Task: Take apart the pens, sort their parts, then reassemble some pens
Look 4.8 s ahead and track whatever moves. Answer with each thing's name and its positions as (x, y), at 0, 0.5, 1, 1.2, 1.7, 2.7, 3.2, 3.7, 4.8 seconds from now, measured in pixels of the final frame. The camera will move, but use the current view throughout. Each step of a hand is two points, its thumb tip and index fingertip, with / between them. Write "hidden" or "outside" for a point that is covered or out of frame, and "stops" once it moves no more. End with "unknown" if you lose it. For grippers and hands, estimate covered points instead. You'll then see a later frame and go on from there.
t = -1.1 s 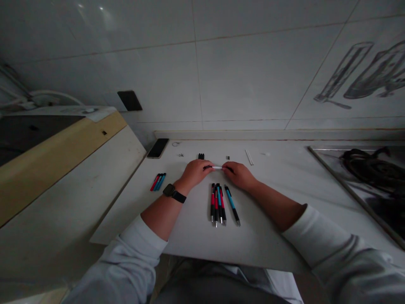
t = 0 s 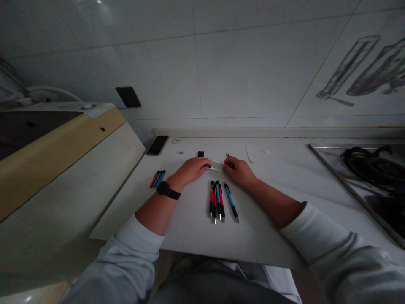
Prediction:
white pen barrel: (212, 168) (208, 165) (180, 150) (174, 164) (166, 180) stops
black pen grip: (230, 165) (229, 165) (229, 165) (230, 165) (230, 165) (229, 164) (223, 163) (222, 163) (210, 158)
thin white ink refill: (218, 162) (218, 162) (218, 163) (218, 163) (218, 162) (218, 162) (220, 155) (224, 151) (211, 148)
left hand: (208, 169)/(212, 167) (205, 164)/(209, 163) (174, 147)/(171, 145) (171, 159)/(169, 157) (174, 173)/(171, 172) (175, 166)/(174, 166) (223, 169)/(220, 160) (223, 168)/(219, 163) (211, 161)/(209, 157)
right hand: (225, 166)/(224, 166) (224, 167)/(224, 167) (225, 167)/(224, 167) (225, 167)/(225, 167) (225, 167)/(225, 167) (224, 167)/(225, 167) (223, 160)/(223, 162) (223, 159)/(223, 160) (243, 147)/(238, 147)

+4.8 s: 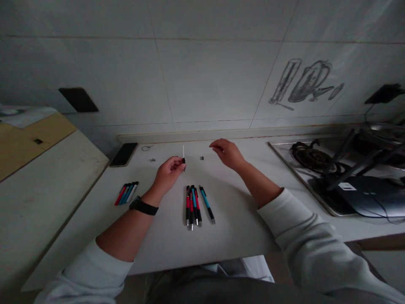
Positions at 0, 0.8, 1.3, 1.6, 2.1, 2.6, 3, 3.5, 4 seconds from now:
black pen grip: (184, 162) (186, 164) (187, 165) (187, 165) (187, 168) (185, 169) stops
thin white ink refill: (184, 153) (188, 155) (189, 157) (190, 156) (195, 162) (196, 162) (195, 162) (228, 143) (224, 155)
tiny pen spring: (210, 147) (240, 150) (240, 150) (238, 151) (233, 152) stops
left hand: (185, 165)/(183, 162) (188, 169)/(186, 165) (188, 170)/(187, 166) (188, 170)/(187, 165) (189, 171)/(191, 168) (190, 170)/(190, 169) stops
right hand: (214, 149)/(210, 149) (242, 152)/(240, 151) (241, 152)/(240, 151) (245, 145)/(243, 140) (197, 161)/(197, 160) (200, 159)/(199, 161) (201, 160)/(201, 160) (228, 137)/(226, 138) (225, 152)/(224, 150)

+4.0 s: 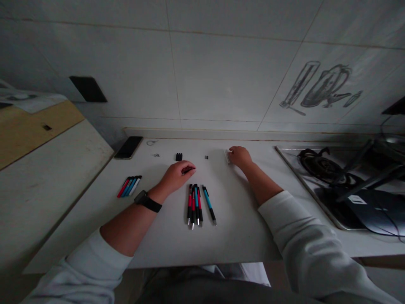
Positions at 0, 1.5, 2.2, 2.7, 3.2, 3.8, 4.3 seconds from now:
black pen grip: (187, 170) (190, 170) (188, 161) stops
small silver pen tip: hidden (197, 170) (200, 164) (209, 155) stops
left hand: (195, 171)/(195, 170) (196, 175)/(197, 169) (191, 164)/(190, 161) stops
right hand: (230, 153)/(230, 151) (194, 171)/(197, 172) (200, 164)/(203, 163) (212, 155)/(209, 153) (211, 155)/(209, 155) (211, 157)/(209, 157) (210, 159)/(209, 156)

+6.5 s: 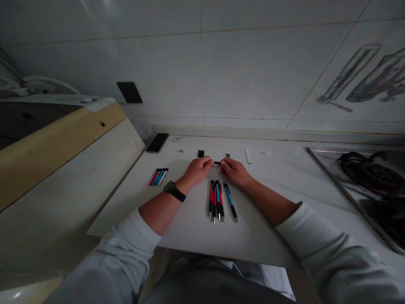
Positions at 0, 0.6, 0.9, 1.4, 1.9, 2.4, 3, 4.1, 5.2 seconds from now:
black pen grip: (219, 163) (223, 160) (223, 162) (221, 164) (220, 163) (220, 164) (217, 171) (200, 155) (195, 154)
small metal pen collar: (213, 162) (210, 160) (185, 142) (188, 150) (186, 149) stops
left hand: (213, 162)/(212, 168) (211, 158)/(209, 167) (184, 143)/(187, 142) (185, 152)/(188, 153) (182, 152)/(185, 152) (215, 169)/(227, 162) (215, 176)/(224, 170) (206, 159)/(206, 152) (194, 152)/(196, 143)
right hand: (221, 164)/(220, 167) (222, 165)/(223, 162) (221, 166)/(222, 163) (221, 167)/(220, 164) (220, 167)/(220, 165) (220, 167)/(220, 165) (220, 174)/(219, 171) (218, 166)/(216, 166) (229, 185)/(227, 180)

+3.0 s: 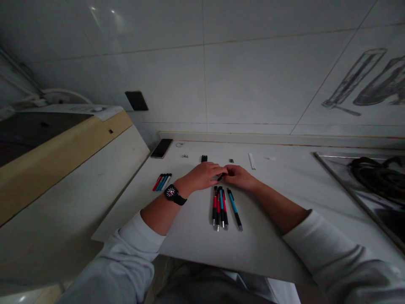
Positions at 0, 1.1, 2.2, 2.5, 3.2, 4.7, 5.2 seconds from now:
black pen grip: (221, 177) (204, 160) (198, 159) (197, 159) (200, 158) stops
blue pen barrel: (233, 203) (233, 203) (238, 202) (239, 202) (239, 202) (214, 164) (215, 167)
black pen grip with ink refill: (239, 221) (239, 221) (243, 218) (244, 217) (246, 215) (201, 161) (230, 167)
left hand: (219, 181)/(227, 175) (209, 164)/(210, 157) (197, 157)/(199, 148) (195, 162)/(200, 153) (199, 162)/(202, 156) (222, 168)/(220, 165) (215, 170)/(215, 168)
right hand: (224, 179)/(223, 176) (221, 172)/(220, 171) (233, 191)/(231, 185) (232, 190)/(230, 184) (232, 189)/(231, 184) (226, 168)/(225, 170) (228, 168)/(227, 169)

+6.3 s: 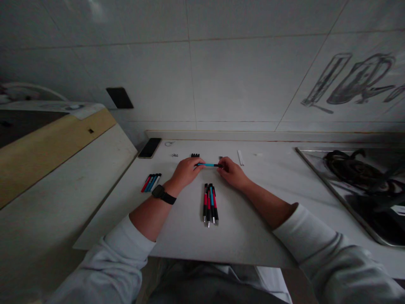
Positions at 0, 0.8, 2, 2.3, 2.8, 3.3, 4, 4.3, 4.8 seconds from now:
blue pen barrel: (206, 165) (207, 166) (207, 172) (204, 170) (199, 168) (197, 166) (200, 168) (200, 172) hidden
left hand: (204, 166)/(205, 165) (205, 167)/(206, 166) (210, 174)/(213, 171) (207, 171)/(211, 170) (205, 168)/(206, 169) (203, 165)/(204, 167) (205, 169)/(206, 168) (203, 175)/(204, 172) (203, 176)/(205, 177)

